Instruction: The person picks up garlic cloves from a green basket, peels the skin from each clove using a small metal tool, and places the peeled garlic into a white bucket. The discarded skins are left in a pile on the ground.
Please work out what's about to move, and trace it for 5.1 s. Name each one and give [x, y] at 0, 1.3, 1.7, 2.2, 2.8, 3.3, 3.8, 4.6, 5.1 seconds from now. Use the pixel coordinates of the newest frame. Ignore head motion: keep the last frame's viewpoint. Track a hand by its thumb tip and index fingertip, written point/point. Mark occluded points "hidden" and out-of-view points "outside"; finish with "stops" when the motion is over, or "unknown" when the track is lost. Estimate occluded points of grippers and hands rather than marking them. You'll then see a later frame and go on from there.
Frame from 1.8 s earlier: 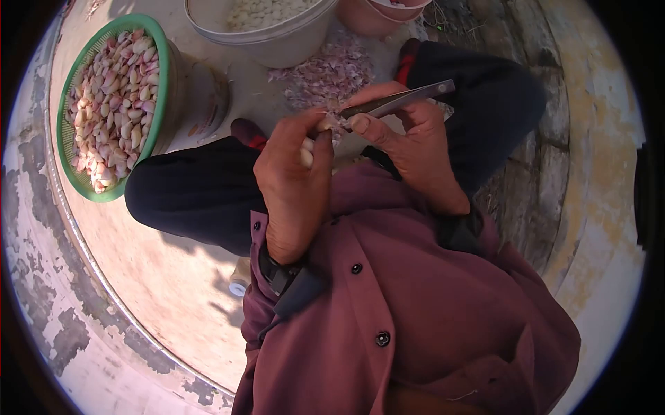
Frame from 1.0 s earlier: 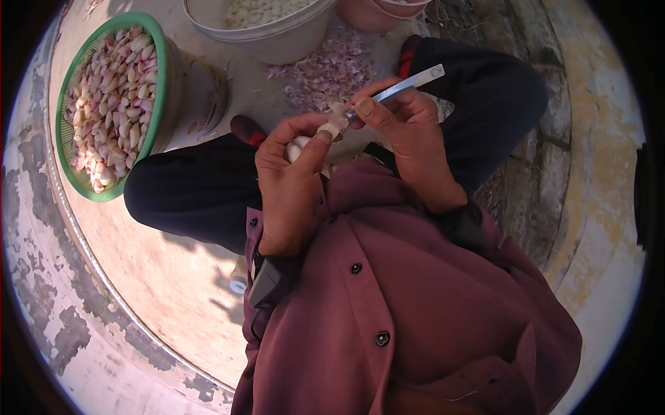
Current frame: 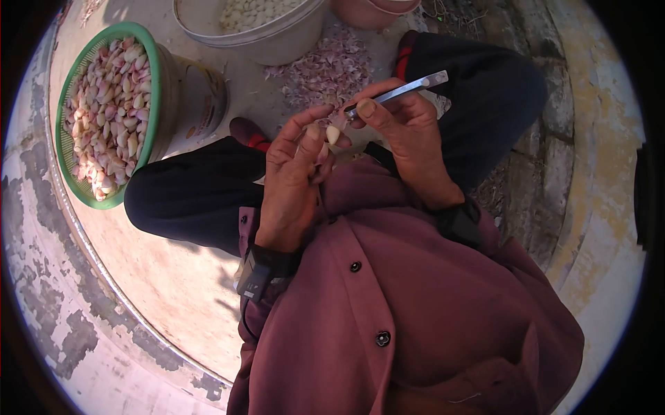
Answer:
metal tweezers: [397, 93] [383, 92] [374, 89] [382, 112] [383, 85] [366, 85] [369, 84] [380, 65] [364, 76]
garlic clove: hidden hidden [281, 109] [312, 121] [375, 137] hidden hidden [303, 108] [315, 128]
left hand: [319, 125]/[331, 113] [213, 0]/outside [282, 109]/[284, 91] [293, 109]/[311, 109] [316, 97]/[384, 105] unknown
right hand: [365, 107]/[358, 99] [365, 109]/[357, 115] [346, 108]/[348, 105] [330, 137]/[329, 110] [361, 93]/[354, 84] [335, 101]/[330, 92] [339, 99]/[334, 95] [333, 97]/[326, 81] [353, 92]/[337, 96]

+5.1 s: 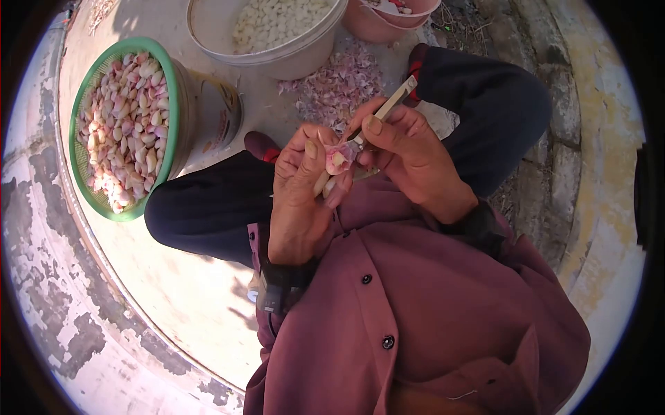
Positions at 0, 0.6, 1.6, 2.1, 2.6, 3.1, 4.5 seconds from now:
metal tweezers: [383, 109] [395, 95] [393, 103] [389, 112] [396, 109] [391, 92] [382, 106]
garlic clove: [338, 159] [316, 142] [313, 144] [342, 146] [338, 139] [336, 153] hidden
left hand: [307, 140]/[333, 138] [322, 152]/[317, 131] [318, 151]/[311, 138] [347, 157]/[337, 146] [332, 147]/[322, 125] [343, 151]/[343, 142] [303, 137]/[305, 125]
right hand: [373, 125]/[357, 127] [370, 108]/[366, 106] [370, 111]/[366, 106] [369, 122]/[358, 119] [364, 124]/[361, 114] [364, 104]/[357, 98] [351, 130]/[347, 117]

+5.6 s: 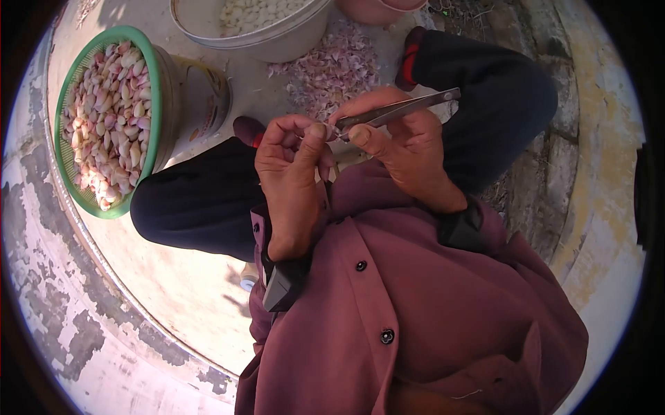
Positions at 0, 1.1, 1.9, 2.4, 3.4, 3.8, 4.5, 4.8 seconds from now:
metal tweezers: [398, 110] [391, 106] [385, 102] [392, 100] [408, 84] [391, 94] [383, 95] [378, 98]
garlic clove: [325, 133] [325, 132] [321, 129] [328, 134] [304, 127] [332, 126] [322, 129] [309, 124]
left hand: [317, 126]/[315, 125] [312, 131]/[311, 121] [301, 120]/[305, 114] [315, 126]/[312, 118] [299, 123]/[307, 110] [330, 124]/[321, 122] [311, 123]/[328, 120] [293, 118]/[314, 112]
right hand: [354, 137]/[348, 115] [350, 127]/[343, 112] [357, 124]/[344, 111] [363, 122]/[348, 114] [376, 91]/[370, 86] [361, 112]/[350, 104] [356, 112]/[347, 106] [361, 115]/[351, 116]

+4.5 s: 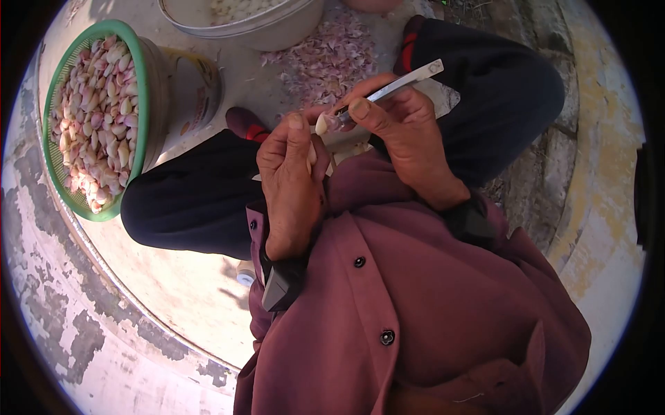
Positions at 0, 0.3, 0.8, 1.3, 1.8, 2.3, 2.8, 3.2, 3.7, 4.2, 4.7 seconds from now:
metal tweezers: [389, 89] [384, 92] [405, 81] [390, 121] [368, 140] [380, 102] [354, 144] [379, 81] [378, 149] [372, 156] [383, 74]
garlic clove: [321, 124] [306, 118] [313, 110] [332, 106] outside hidden hidden hidden hidden hidden hidden
garlic clove: hidden hidden hidden hidden hidden [278, 80] [304, 111] [324, 122] [323, 125] [325, 126] [335, 123]
left hand: [310, 118]/[327, 114] [289, 112]/[312, 105] [298, 107]/[309, 101] [326, 102]/[324, 106] outside [275, 77]/[270, 59] [291, 101]/[298, 95] [305, 113]/[312, 96] [311, 112]/[318, 108] [320, 114]/[326, 115] [318, 108]/[327, 109]
right hand: [359, 107]/[349, 100] [365, 110]/[353, 111] [369, 102]/[364, 92] [350, 125]/[354, 102] [348, 163]/[345, 147] [343, 135]/[338, 115] [319, 149]/[314, 120] [333, 128]/[329, 100] [341, 160]/[341, 131] [344, 166]/[338, 144] [349, 115]/[343, 103]

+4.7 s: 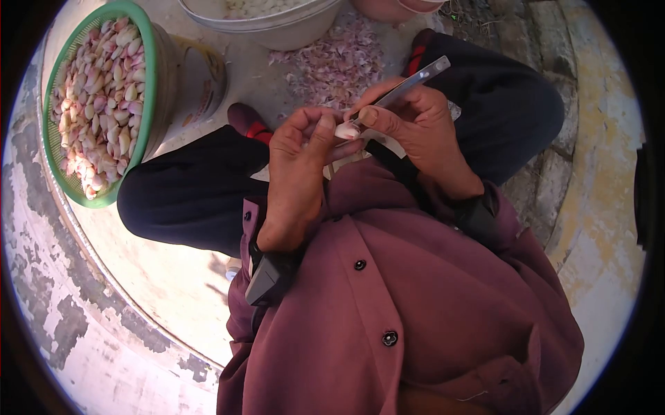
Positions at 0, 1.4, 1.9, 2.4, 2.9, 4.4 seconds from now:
metal tweezers: [400, 89] [392, 99] [400, 93] [398, 97] [395, 96] [348, 82]
garlic clove: [346, 132] [331, 129] [328, 126] [342, 129] [337, 129] [293, 116]
left hand: [332, 116]/[339, 117] [331, 137]/[331, 121] [338, 135]/[332, 124] [346, 137]/[339, 126] [342, 135]/[334, 119] [276, 122]/[273, 106]
right hand: [363, 126]/[357, 113] [351, 124]/[348, 111] [368, 108]/[367, 101] [380, 104]/[366, 101] [371, 107]/[360, 102] [293, 104]/[288, 107]

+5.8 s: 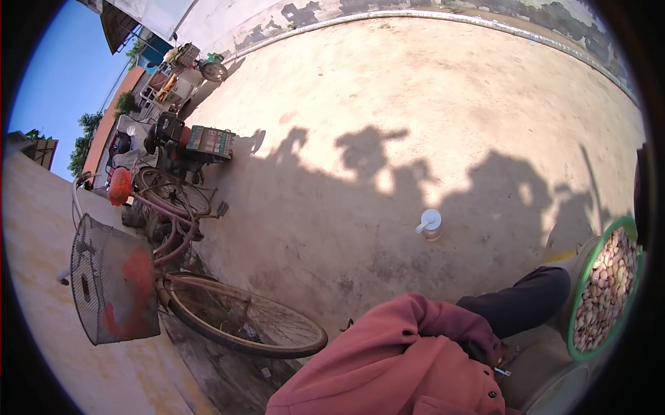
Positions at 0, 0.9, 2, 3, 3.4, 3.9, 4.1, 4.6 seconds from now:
metal tweezers: [501, 371] outside outside outside outside outside outside outside
garlic clove: hidden [532, 392] outside outside outside outside stops
left hand: [505, 365]/[511, 361] [531, 394]/[536, 390] outside outside outside outside outside outside
right hand: [530, 288]/[523, 280] outside/[517, 414] outside outside outside outside outside outside

